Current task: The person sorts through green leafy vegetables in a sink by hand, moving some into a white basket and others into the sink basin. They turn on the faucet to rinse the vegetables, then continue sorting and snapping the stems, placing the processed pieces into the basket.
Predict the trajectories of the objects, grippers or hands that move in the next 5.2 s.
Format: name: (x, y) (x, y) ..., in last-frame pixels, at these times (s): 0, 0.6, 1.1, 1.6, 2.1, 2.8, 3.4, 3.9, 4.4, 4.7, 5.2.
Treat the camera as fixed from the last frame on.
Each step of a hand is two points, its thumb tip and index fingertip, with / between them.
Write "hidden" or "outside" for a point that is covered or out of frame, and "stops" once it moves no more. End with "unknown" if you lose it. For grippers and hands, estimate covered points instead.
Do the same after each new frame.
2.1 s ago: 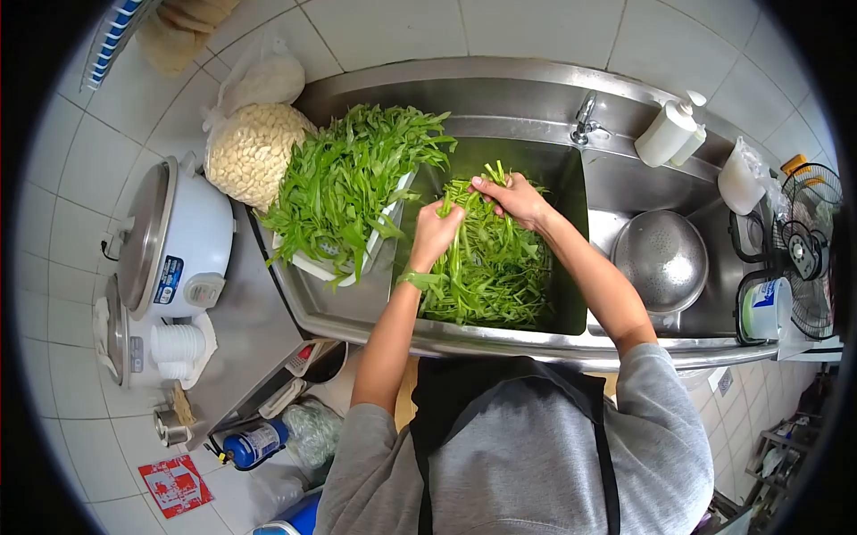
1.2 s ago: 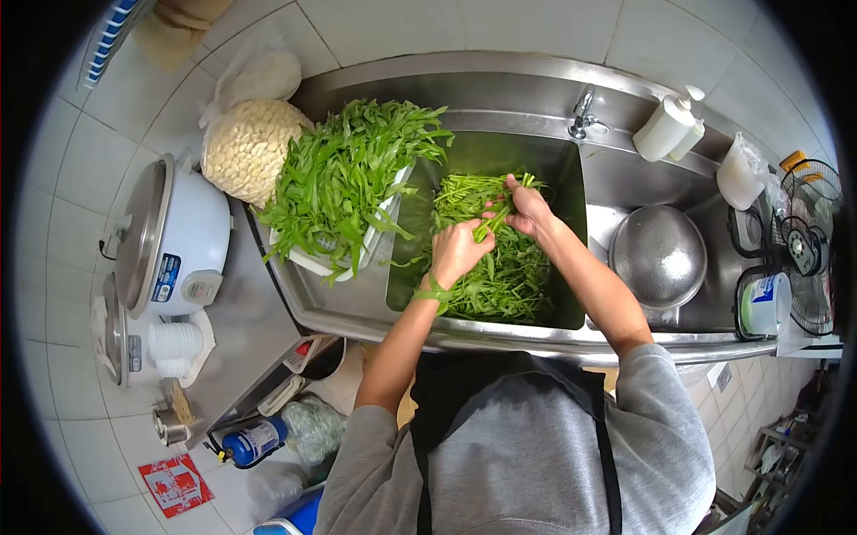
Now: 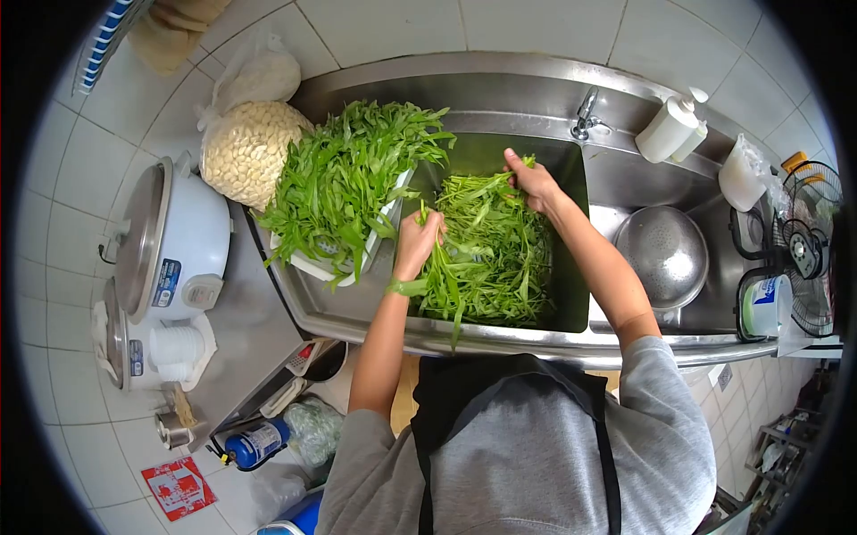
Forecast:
bunch of leafy green tops: (434, 261) (464, 249) (456, 250) (435, 268) (465, 247) (496, 230) (556, 189) (540, 175) (523, 179) (539, 194) (527, 197)
handful of green stems: (517, 174) (506, 186) (493, 192) (505, 176) hidden hidden hidden hidden hidden hidden hidden
left hand: (439, 209)/(444, 219) (494, 220)/(484, 219) (479, 215)/(466, 209) (422, 221)/(427, 227) (465, 209)/(467, 216) (479, 183)/(475, 191) (569, 173)/(569, 169) (530, 139)/(523, 137) (500, 184)/(517, 184) (510, 186)/(520, 188) (506, 171)/(508, 172)
right hand: (505, 146)/(503, 168) (507, 147)/(498, 165) (493, 158)/(482, 175) (517, 144)/(504, 169) (465, 266)/(464, 247) (586, 171)/(587, 163) (587, 129)/(587, 124) (565, 159)/(569, 151) (536, 200)/(528, 192) (539, 155)/(547, 141) (546, 174)/(541, 172)

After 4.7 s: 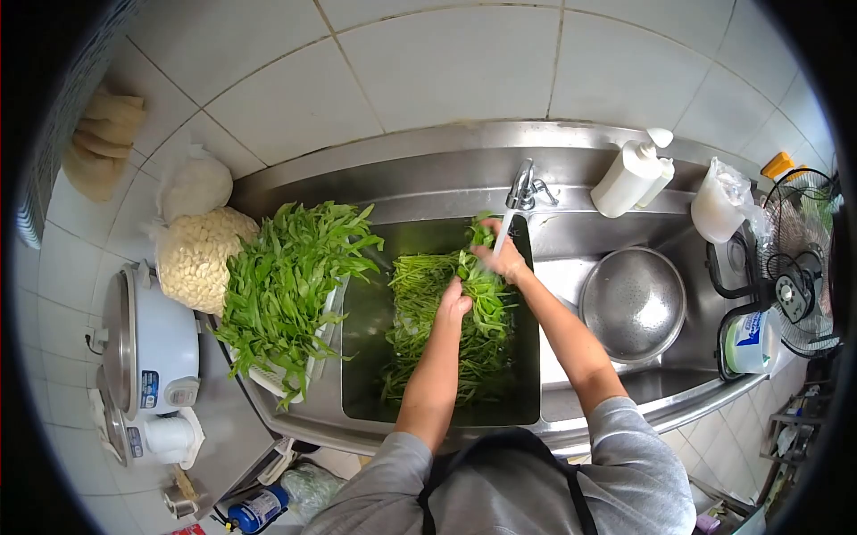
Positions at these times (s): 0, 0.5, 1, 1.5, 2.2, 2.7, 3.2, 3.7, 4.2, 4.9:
bunch of leafy green tops: (482, 281) (470, 285) (481, 279) (499, 287) (491, 266) (451, 291) (409, 329) (289, 299) hidden hidden
left hand: (454, 270)/(466, 269) (445, 261)/(449, 259) (495, 273)/(493, 263) (503, 268)/(503, 261) (476, 235)/(473, 230) (417, 291)/(422, 288) (380, 312)/(385, 307) (310, 319)/(294, 323) (319, 371)/(310, 363) (246, 374)/(241, 368)
right hand: (473, 246)/(483, 224) (488, 258)/(484, 256) (498, 258)/(497, 249) (520, 221)/(512, 214) (559, 180)/(553, 180) (455, 285)/(469, 280) (406, 350)/(389, 312) (272, 335)/(259, 338) (305, 358)/(298, 352) (284, 358)/(280, 355)

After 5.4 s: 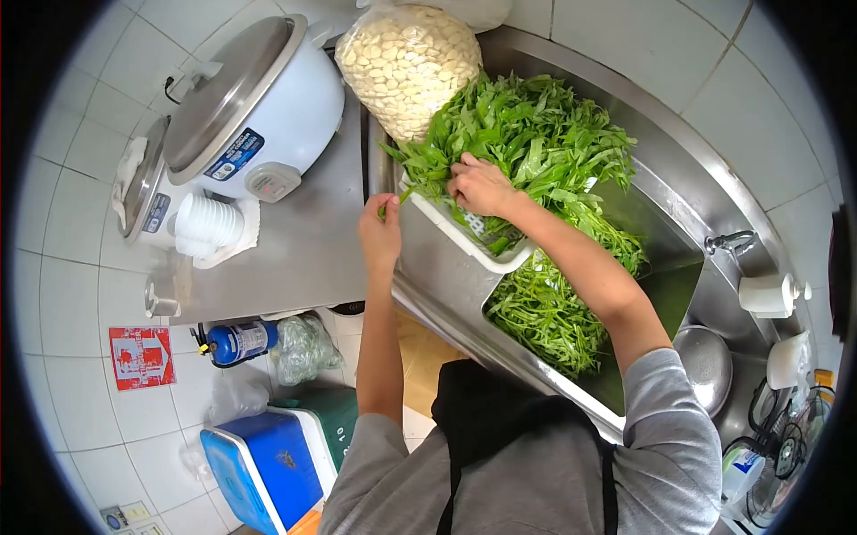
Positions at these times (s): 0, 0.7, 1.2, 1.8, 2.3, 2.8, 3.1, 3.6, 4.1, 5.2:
left hand: (394, 194)/(391, 197) (403, 198)/(411, 192) (402, 193)/(415, 187) (421, 180)/(422, 175) (437, 187)/(425, 174) (429, 178)/(426, 176) (431, 156)/(426, 154) (444, 200)/(430, 196) (572, 317)/(562, 304) (667, 259)/(665, 251)
right hand: (463, 192)/(462, 193) (431, 181)/(429, 180) (424, 179)/(422, 174) (435, 176)/(438, 174) (468, 182)/(459, 177) (463, 170)/(459, 167) (565, 304)/(569, 309) (587, 340)/(588, 337) (590, 225)/(595, 213) (688, 207)/(683, 206)

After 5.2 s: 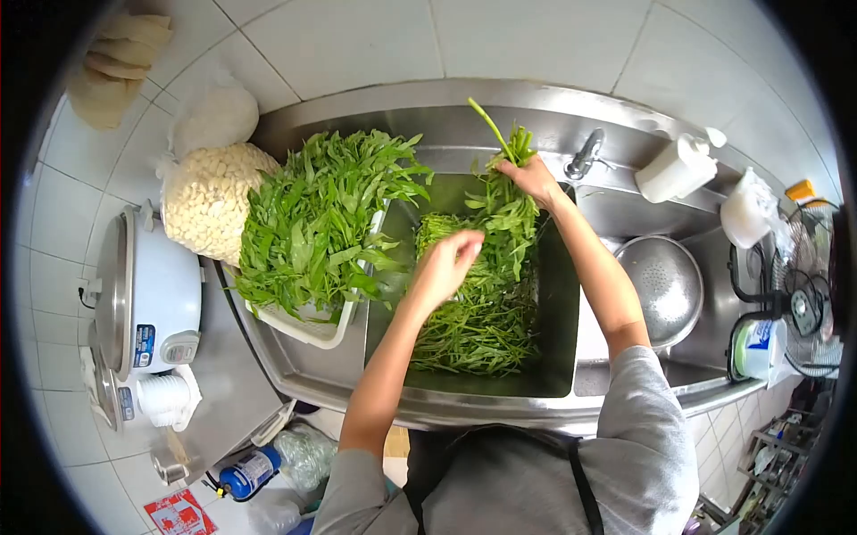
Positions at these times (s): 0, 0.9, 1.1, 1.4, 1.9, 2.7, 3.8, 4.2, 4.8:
bunch of long water spinach stalks: (513, 187) (563, 225) (566, 212) (532, 206) (537, 211) (531, 214) (509, 224) (515, 210) (539, 226)
single long water spinach stalk: (493, 130) (443, 198) (441, 193) (477, 213) (481, 225) (451, 212) hidden hidden hidden
small bunch of leafy sprigs: hidden hidden hidden hidden hidden hidden (469, 296) (467, 284) (423, 300)
left hand: (479, 243)/(480, 233) (405, 168)/(410, 162) (419, 168)/(426, 158) (483, 195)/(494, 190) (476, 241)/(481, 234) (454, 216)/(461, 224) (505, 240)/(493, 236) (509, 246)/(503, 235) (467, 223)/(475, 247)
right hand: (499, 163)/(498, 163) (568, 171)/(563, 179) (561, 148)/(557, 156) (491, 160)/(500, 158) (490, 151)/(513, 169) (482, 161)/(504, 176) (481, 169)/(481, 176) (503, 153)/(497, 164) (506, 168)/(527, 192)

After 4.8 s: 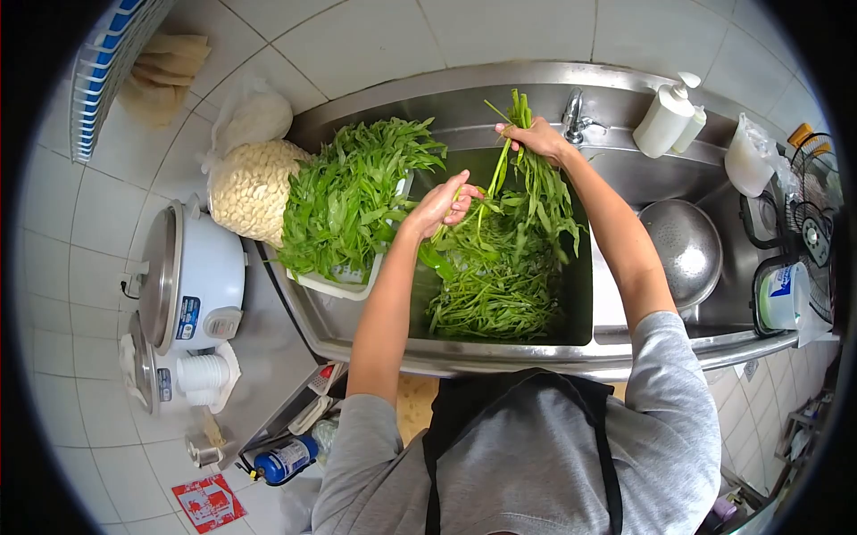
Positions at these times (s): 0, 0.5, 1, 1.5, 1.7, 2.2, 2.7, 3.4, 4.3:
small bunch of leafy sprigs: (439, 241) (445, 241) (456, 237) (445, 231) (452, 225) (467, 225) (447, 230) (450, 233) (444, 254)
left hand: (468, 170)/(481, 195) (486, 193)/(484, 194) (481, 188)/(476, 191) (464, 181)/(455, 174) (479, 171)/(471, 173) (495, 172)/(488, 169) (461, 177)/(458, 171) (474, 180)/(467, 182) (489, 206)/(490, 205)
right hand: (496, 125)/(519, 145) (493, 124)/(510, 142) (502, 124)/(519, 142) (506, 122)/(522, 139) (505, 124)/(520, 139) (499, 126)/(513, 140) (499, 126)/(513, 141) (496, 133)/(505, 144) (501, 157)/(521, 166)

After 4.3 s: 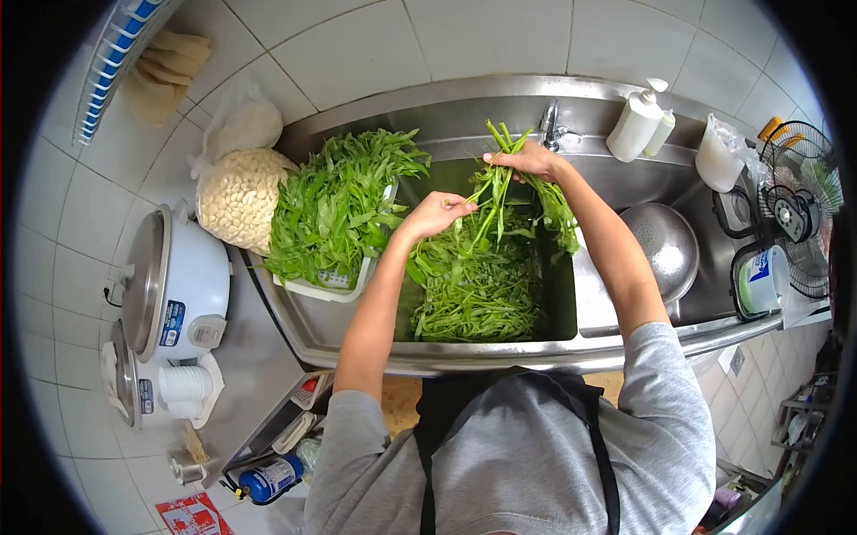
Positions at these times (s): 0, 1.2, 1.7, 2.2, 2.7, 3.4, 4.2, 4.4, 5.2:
bunch of long water spinach stalks: (522, 181) (529, 176) (515, 187) (515, 186) (518, 183) (527, 200) (496, 237) (500, 229) (527, 207)
small bunch of leafy sprigs: (431, 251) (411, 246) (429, 240) (428, 242) (429, 237) (440, 239) (459, 276) (453, 271) (443, 255)
left hand: (474, 204)/(474, 205) (402, 190)/(410, 197) (473, 203)/(463, 200) (464, 206)/(464, 215) (457, 190)/(458, 209) (470, 197)/(459, 198) (497, 249)/(487, 250) (482, 237)/(477, 237) (483, 218)/(481, 218)
right hand: (484, 157)/(502, 167) (493, 133)/(503, 147) (483, 141)/(497, 160) (478, 135)/(490, 153) (484, 125)/(497, 149) (489, 159)/(494, 172) (474, 194)/(471, 213) (478, 189)/(477, 209) (496, 161)/(510, 185)

